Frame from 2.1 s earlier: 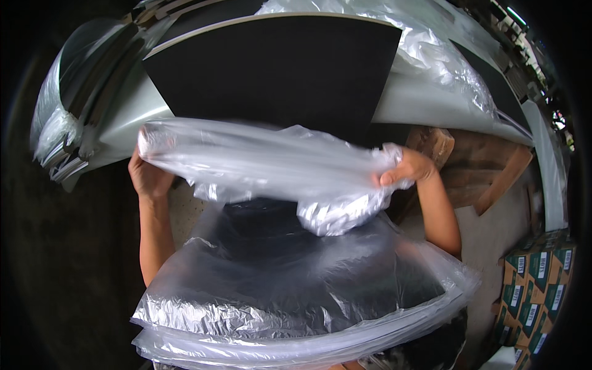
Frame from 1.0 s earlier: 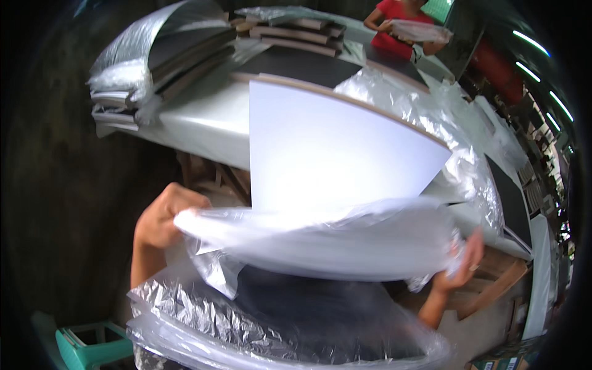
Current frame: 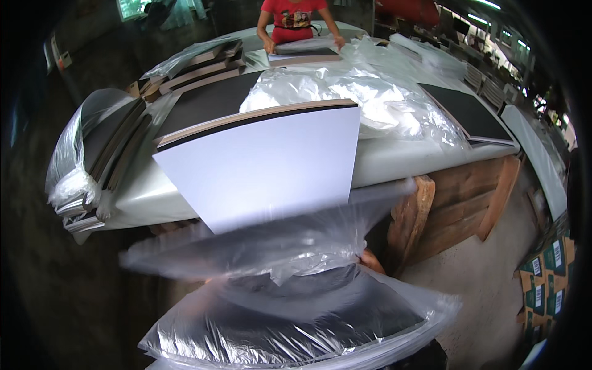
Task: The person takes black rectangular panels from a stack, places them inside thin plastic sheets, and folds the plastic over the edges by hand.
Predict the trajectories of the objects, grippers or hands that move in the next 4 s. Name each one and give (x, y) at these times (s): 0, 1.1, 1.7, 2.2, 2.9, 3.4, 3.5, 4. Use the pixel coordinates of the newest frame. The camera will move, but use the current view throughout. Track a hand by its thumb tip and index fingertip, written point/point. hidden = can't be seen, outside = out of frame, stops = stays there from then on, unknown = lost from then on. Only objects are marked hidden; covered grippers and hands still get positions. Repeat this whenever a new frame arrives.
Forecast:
black and white panel: (273, 242) (281, 313) stops
clear plastic bag: (278, 245) (280, 317) stops
clear plastic bag: hidden (284, 223) (282, 239) (278, 243) (288, 238) (270, 228) (257, 223) (262, 216)
left hand: (214, 257)/(221, 261) (288, 256)/(280, 262) (265, 223)/(265, 226) (262, 222)/(267, 230) (228, 247)/(237, 251) (180, 226)/(194, 219) (171, 201)/(187, 196) (178, 247)/(190, 214)
right hand: (350, 245)/(348, 242) (286, 188)/(269, 184) (279, 212)/(276, 211) (284, 211)/(286, 218) (368, 165)/(356, 166) (362, 181)/(347, 184) (354, 223)/(336, 217) (393, 148)/(400, 157)

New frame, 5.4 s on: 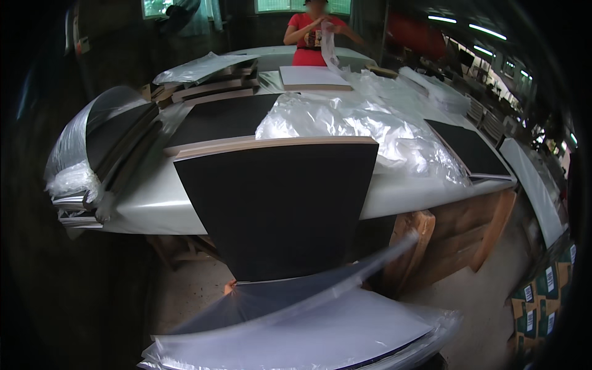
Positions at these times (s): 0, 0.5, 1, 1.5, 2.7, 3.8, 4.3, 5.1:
black and white panel: (287, 296) (296, 342) stops
clear plastic bag: (291, 294) (294, 345) stops
clear plastic bag: hidden (382, 195) (291, 222) (294, 224) (299, 249) (312, 244) (310, 250) (299, 249)
left hand: (233, 287)/(235, 289) (242, 222)/(241, 214) (283, 255)/(288, 261) (297, 273)/(286, 265) (293, 270)/(290, 251) (298, 256)/(293, 242) (294, 250)/(293, 238) (289, 252)/(291, 250)
right hand: (360, 264)/(359, 265) (351, 184)/(309, 174) (297, 238)/(290, 237) (301, 240)/(297, 229) (312, 237)/(308, 231) (318, 239)/(318, 223) (320, 243)/(317, 231) (308, 246)/(304, 236)

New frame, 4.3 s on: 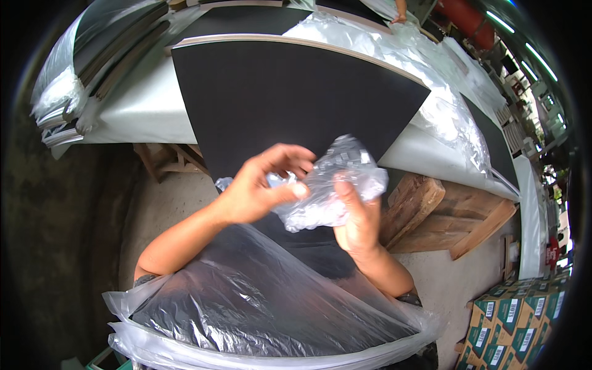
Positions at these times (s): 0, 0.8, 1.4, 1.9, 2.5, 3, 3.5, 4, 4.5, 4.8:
black and white panel: (291, 111) (291, 111) (291, 111) (291, 111) (291, 111) (291, 111) (286, 144) (301, 215) (285, 190) (276, 226)
clear plastic bag: (328, 185) (314, 181) (276, 193) (314, 194) (325, 194) (326, 204) (297, 103) (302, 208) (289, 195) (276, 226)
left hand: (308, 180)/(309, 164) (301, 181)/(303, 179) (302, 208)/(297, 222) (204, 180)/(217, 190) (227, 198)/(232, 206) (211, 237)/(229, 233) (164, 68)/(180, 29) (153, 196)/(163, 183) (214, 212)/(212, 216) (221, 214)/(219, 218)
right hand: (346, 180)/(343, 164) (327, 180)/(322, 166) (350, 173)/(349, 176) (425, 170)/(416, 182) (408, 169)/(397, 162) (430, 178)/(430, 155) (438, 93)/(431, 75) (445, 204)/(440, 187) (341, 224)/(336, 221) (373, 208)/(371, 204)

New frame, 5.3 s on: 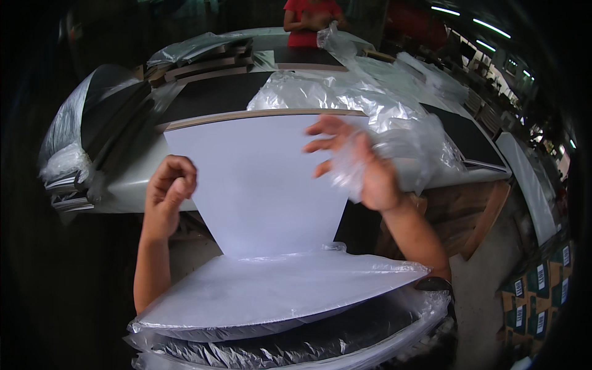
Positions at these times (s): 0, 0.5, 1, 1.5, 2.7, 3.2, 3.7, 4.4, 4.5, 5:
clear plastic bag: (393, 162) (307, 153) (237, 182) (267, 250) (274, 237) (261, 249) (302, 237) (279, 234) (306, 241) (279, 230)
left hand: (183, 181)/(193, 174) (274, 232)/(274, 228) (257, 223)/(262, 230) (263, 225)/(266, 236) (266, 227)/(265, 230) (236, 201)/(244, 221) (241, 266)/(241, 269) (200, 245)/(208, 248) (215, 268)/(218, 266) (196, 269)/(203, 267)
right hand: (369, 135)/(319, 121) (284, 212)/(262, 202) (285, 220)/(282, 218) (286, 226)/(284, 231) (291, 222)/(286, 223) (305, 235)/(319, 235) (366, 190)/(359, 201) (377, 195)/(371, 192) (382, 184)/(373, 181) (367, 191)/(370, 185)

